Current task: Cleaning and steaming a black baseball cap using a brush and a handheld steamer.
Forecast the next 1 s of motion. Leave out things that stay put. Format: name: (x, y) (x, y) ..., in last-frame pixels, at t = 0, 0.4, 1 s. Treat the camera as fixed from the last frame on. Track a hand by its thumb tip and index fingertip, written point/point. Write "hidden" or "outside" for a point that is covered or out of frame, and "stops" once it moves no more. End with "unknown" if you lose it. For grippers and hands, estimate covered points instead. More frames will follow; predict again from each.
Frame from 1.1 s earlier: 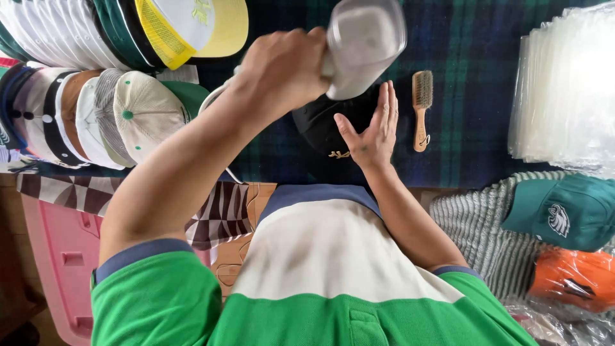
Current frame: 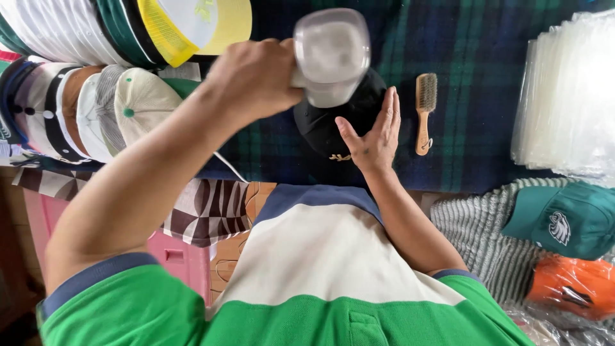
white handheld steamer: (329, 60) (289, 41) (376, 45)
left hand: (299, 92)/(284, 70) (269, 55)/(259, 55) (331, 60)/(327, 56)
right hand: (340, 121)/(392, 89) (340, 104)/(382, 69) (337, 111)/(381, 74)

